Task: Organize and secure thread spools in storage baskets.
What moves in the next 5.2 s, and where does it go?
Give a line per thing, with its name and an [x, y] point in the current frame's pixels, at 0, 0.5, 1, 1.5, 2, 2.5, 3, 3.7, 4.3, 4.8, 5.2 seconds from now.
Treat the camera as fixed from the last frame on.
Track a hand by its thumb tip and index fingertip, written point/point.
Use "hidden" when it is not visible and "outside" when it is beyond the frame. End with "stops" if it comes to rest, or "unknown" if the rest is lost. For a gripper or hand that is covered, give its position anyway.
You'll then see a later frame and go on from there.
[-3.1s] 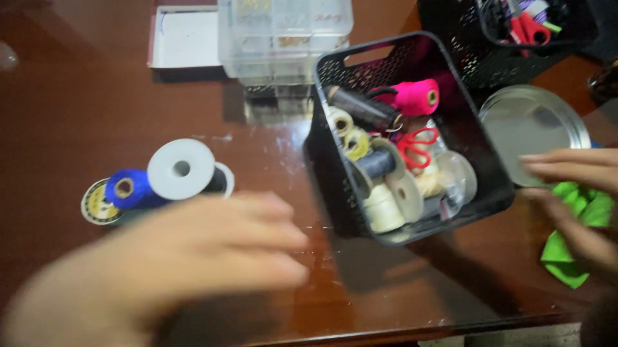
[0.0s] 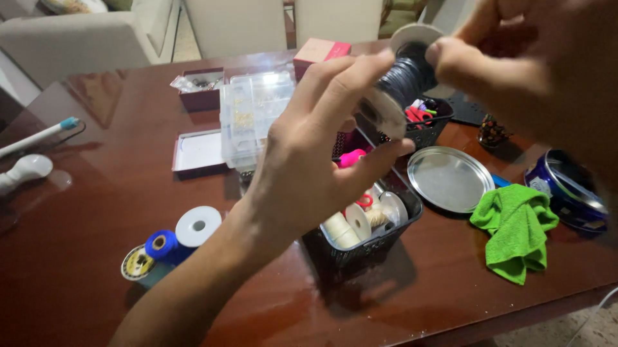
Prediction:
white spool of gray-blue cord: [404, 81] [387, 131] [356, 329] [290, 249] [337, 316] [307, 283] [306, 288] [324, 311] [332, 331] [339, 327] [300, 306]
left hand: [400, 150]/[378, 62] [349, 192]/[326, 108] outside/[284, 285] [239, 300]/[216, 256] outside/[256, 306] [254, 307]/[240, 296] [264, 327]/[251, 286] outside/[255, 301] outside/[249, 323] outside/[242, 324] [223, 344]/[209, 307]
right hand: [507, 49]/[510, 28] [347, 226]/[323, 215] [331, 293]/[338, 293] [284, 319]/[270, 310] [299, 276]/[299, 286] [314, 340]/[290, 324] [308, 323]/[291, 308] [309, 307]/[302, 305] [291, 311]/[302, 308] [293, 313]/[298, 312] [297, 284]/[301, 289]

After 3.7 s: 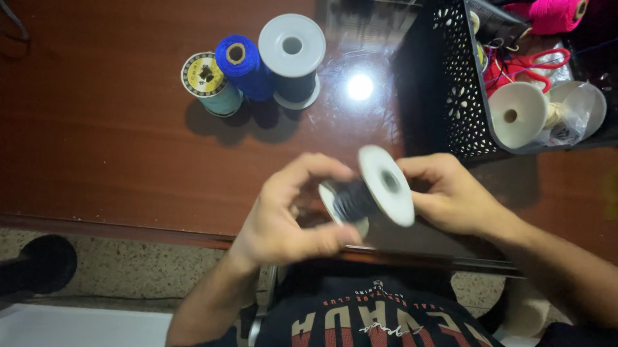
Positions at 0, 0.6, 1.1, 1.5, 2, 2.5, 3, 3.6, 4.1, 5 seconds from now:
white spool of gray-blue cord: [361, 198] [340, 209] [333, 202] [297, 177] [288, 155] [295, 153] [304, 156] [293, 179] [322, 184] [320, 203]
left hand: [348, 240]/[348, 177] [314, 225]/[326, 199] [309, 221]/[314, 197] [295, 214]/[280, 165] [300, 189]/[274, 149] [305, 188]/[280, 147] [306, 187]/[295, 147] [299, 208]/[285, 160] [328, 211]/[311, 169] [322, 232]/[314, 193]
right hand: [387, 199]/[374, 192] [366, 196]/[378, 198] [373, 201]/[377, 202] [373, 168]/[373, 175] [385, 201]/[398, 208] [423, 216]/[436, 222] [415, 242]/[432, 238] [375, 208]/[386, 213] [362, 202]/[358, 201] [350, 198]/[347, 188]

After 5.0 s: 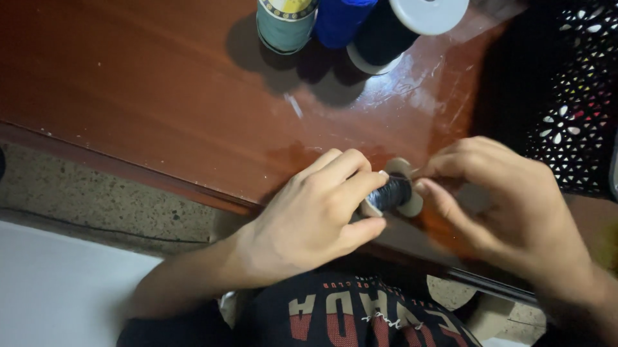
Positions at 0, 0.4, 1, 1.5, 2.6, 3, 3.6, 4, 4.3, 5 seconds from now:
white spool of gray-blue cord: [388, 193] [385, 185] [392, 193] [398, 192] [394, 196] [394, 195] [398, 200] stops
left hand: [378, 225]/[384, 179] [394, 224]/[377, 171] [405, 240]/[385, 178] [398, 227]/[391, 177] [393, 201]/[392, 183] [387, 198]/[378, 187] [398, 209]/[388, 197] [402, 212]/[398, 195] [400, 208]/[397, 196] [386, 197]/[406, 170]
right hand: [424, 197]/[424, 186] [408, 222]/[410, 198] [430, 212]/[431, 195] [427, 216]/[430, 198] [421, 235]/[415, 213] [421, 236]/[413, 208] [414, 226]/[413, 194] [415, 216]/[417, 186] [402, 216]/[409, 187] [411, 222]/[416, 192]

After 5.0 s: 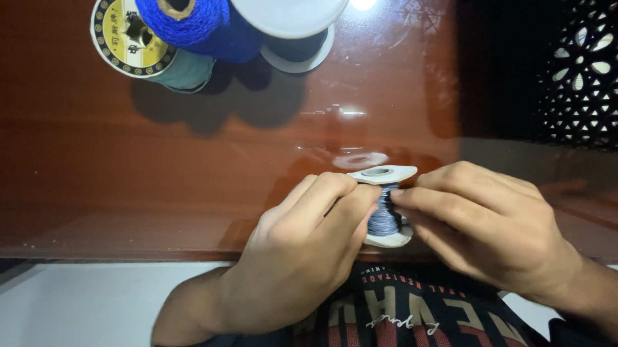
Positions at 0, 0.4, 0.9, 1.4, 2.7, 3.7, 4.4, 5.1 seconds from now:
white spool of gray-blue cord: [382, 208] [387, 206] [397, 202] [390, 201] [384, 189] [371, 203] [359, 202] [369, 204]
left hand: [361, 219]/[373, 187] [366, 219]/[372, 197] [388, 206]/[390, 192] [382, 202]/[390, 185] [390, 215]/[393, 196] [370, 221]/[367, 185] [357, 217]/[344, 185] [360, 206]/[358, 184]
right hand: [409, 222]/[402, 193] [415, 225]/[407, 191] [407, 206]/[405, 179] [396, 204]/[406, 178] [402, 217]/[411, 174] [404, 210]/[399, 184] [396, 212]/[376, 185] [402, 209]/[403, 189]

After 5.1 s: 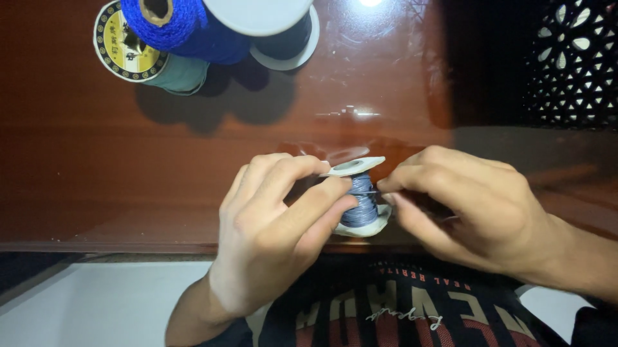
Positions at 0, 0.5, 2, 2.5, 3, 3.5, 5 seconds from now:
left hand: [348, 202]/[343, 180] [339, 209]/[341, 191] [362, 203]/[361, 177] [356, 202]/[358, 181] [353, 210]/[356, 178] [349, 199]/[348, 182] [350, 207]/[353, 189]
right hand: [395, 203]/[394, 183] [386, 214]/[379, 182] [376, 206]/[377, 179] [369, 202]/[373, 183] [365, 198]/[377, 181] [364, 201]/[368, 181] [385, 204]/[375, 172]

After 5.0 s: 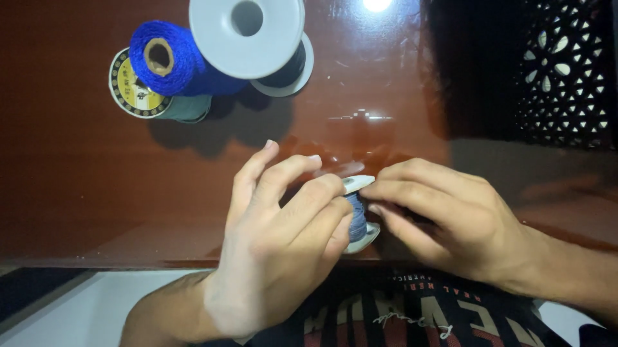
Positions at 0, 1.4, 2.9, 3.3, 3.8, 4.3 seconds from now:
white spool of gray-blue cord: [354, 215] [347, 220] [424, 245] [449, 271] [449, 208] outside
left hand: [346, 220]/[347, 202] [346, 288]/[335, 198] [413, 268]/[488, 301] [434, 285]/[500, 320] [417, 224]/[473, 245] unknown
right hand: [382, 215]/[370, 184] [382, 221]/[377, 201] [469, 199]/[435, 142] [489, 220]/[423, 131] [455, 219]/[427, 99] [419, 2]/outside

